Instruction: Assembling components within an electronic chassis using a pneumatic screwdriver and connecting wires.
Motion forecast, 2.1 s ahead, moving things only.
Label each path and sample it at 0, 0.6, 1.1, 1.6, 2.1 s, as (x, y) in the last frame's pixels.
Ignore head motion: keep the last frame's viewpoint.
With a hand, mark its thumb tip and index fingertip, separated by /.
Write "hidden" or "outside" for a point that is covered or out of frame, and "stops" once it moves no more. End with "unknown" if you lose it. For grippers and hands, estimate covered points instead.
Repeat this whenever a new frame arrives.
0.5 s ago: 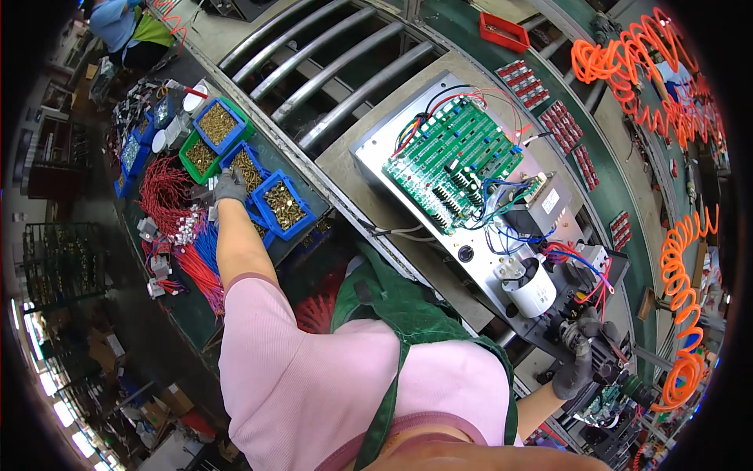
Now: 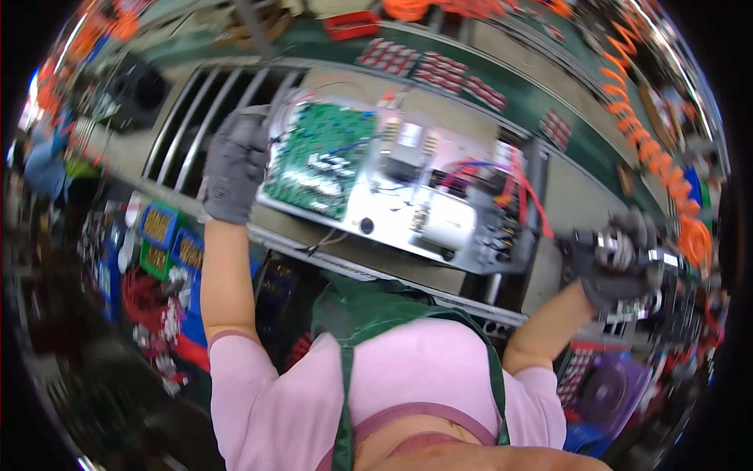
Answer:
pneumatic screwdriver: (621, 251) (619, 229) (619, 220) (618, 219) (608, 211)
left hand: (252, 119)/(264, 116) (532, 173)/(529, 179) (546, 165)/(538, 173) (551, 161)/(536, 177) (557, 141)/(551, 142)
right hand: (652, 273)/(661, 237) (646, 239)/(652, 217) (644, 227)/(647, 205) (643, 230)/(646, 208) (627, 220)/(628, 205)

